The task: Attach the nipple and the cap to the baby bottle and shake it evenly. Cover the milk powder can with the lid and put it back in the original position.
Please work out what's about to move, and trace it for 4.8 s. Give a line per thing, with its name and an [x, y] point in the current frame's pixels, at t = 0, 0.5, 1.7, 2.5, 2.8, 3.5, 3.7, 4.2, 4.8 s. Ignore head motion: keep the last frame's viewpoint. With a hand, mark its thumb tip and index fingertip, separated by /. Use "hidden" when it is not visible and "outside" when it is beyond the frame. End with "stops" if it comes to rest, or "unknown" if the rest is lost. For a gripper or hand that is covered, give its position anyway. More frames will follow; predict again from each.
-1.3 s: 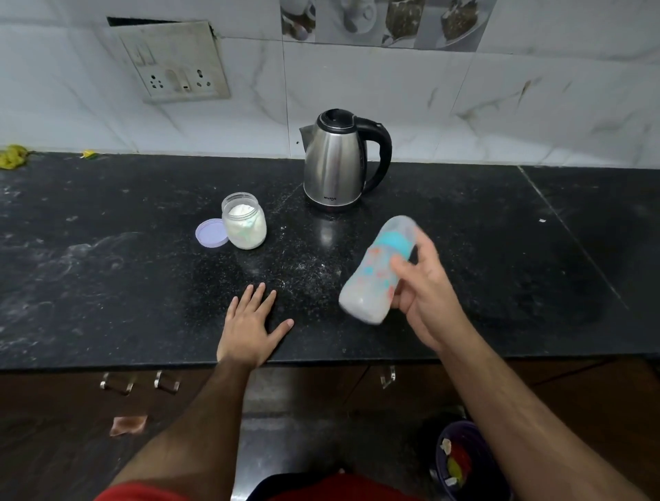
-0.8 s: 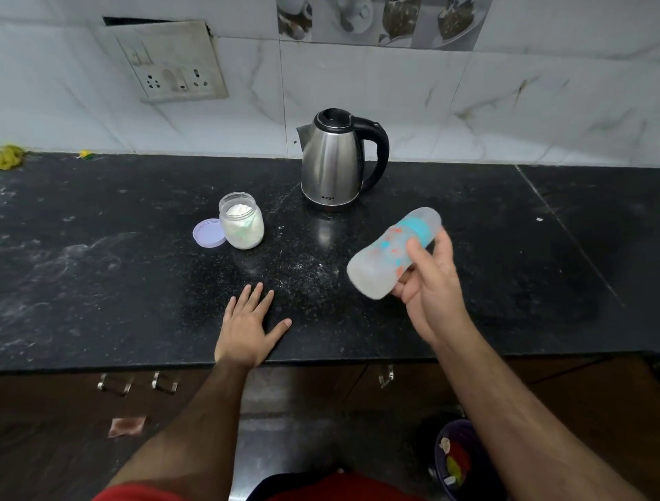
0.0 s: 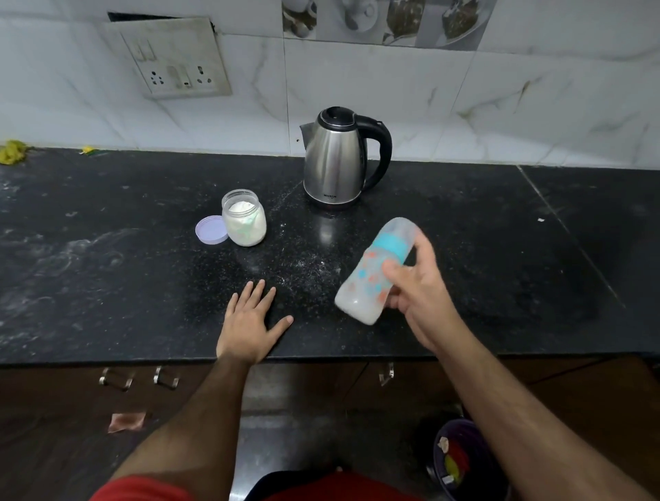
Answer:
baby bottle with teal collar: [376, 271] [371, 273] [346, 211] [352, 203] stops
clear jar of milk powder: [244, 219] [244, 219] [244, 219] [244, 219] [244, 219] [244, 215] [251, 216] [260, 208] [273, 197]
round lavender lid: [212, 229] [212, 229] [212, 229] [212, 229] [212, 229] [219, 225] [208, 198] [241, 166] [270, 156]
left hand: [289, 314]/[271, 286] [289, 309]/[273, 287] [336, 230]/[346, 212] [306, 246]/[309, 237] [237, 248]/[241, 247] [223, 239]/[217, 205] [220, 199]/[207, 185] [244, 164]/[243, 153] [283, 135]/[293, 156]
right hand: [379, 263]/[403, 224] [370, 289]/[369, 258] [345, 228]/[351, 205] [338, 241]/[342, 230] [271, 239]/[283, 220] [232, 239]/[254, 205] [238, 237]/[260, 206] [244, 226]/[272, 196] [253, 204]/[280, 178]

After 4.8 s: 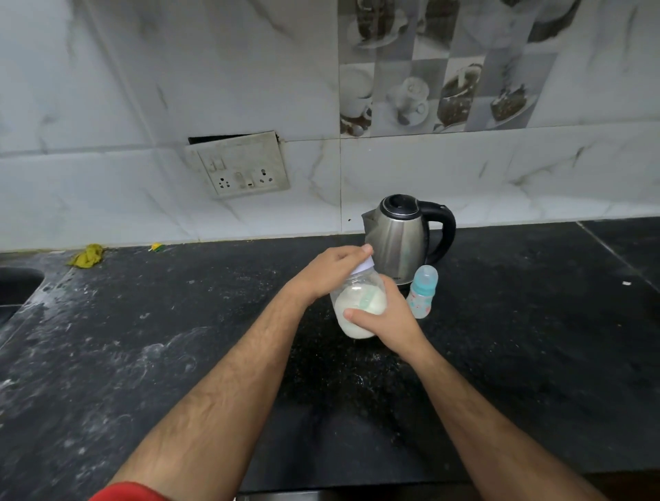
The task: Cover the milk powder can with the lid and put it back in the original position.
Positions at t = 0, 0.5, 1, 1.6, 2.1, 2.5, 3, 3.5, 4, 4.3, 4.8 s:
clear jar of milk powder: [359, 303] [384, 296] [405, 291] [396, 297] [398, 294] [387, 302] [382, 306] [377, 313] [365, 308] [365, 292] [366, 293]
round lavender lid: [357, 264] [379, 259] [402, 253] [394, 255] [392, 256] [386, 261] [384, 268] [374, 283] [366, 290] [366, 277] [366, 278]
left hand: [371, 245]/[376, 260] [398, 249]/[395, 258] [397, 251]/[390, 239] [426, 256]/[396, 233] [404, 261]/[383, 239] [410, 266]/[389, 238] [405, 274]/[387, 256] [348, 277]/[373, 288] [355, 296]/[359, 289] [355, 282]/[360, 278] [359, 283]/[357, 276]
right hand: [343, 314]/[362, 280] [361, 310]/[389, 275] [396, 299]/[401, 274] [379, 310]/[402, 269] [381, 305]/[403, 268] [365, 318]/[392, 273] [365, 322]/[384, 282] [368, 334]/[389, 288] [363, 332]/[373, 293] [364, 314]/[377, 281] [366, 316]/[377, 277]

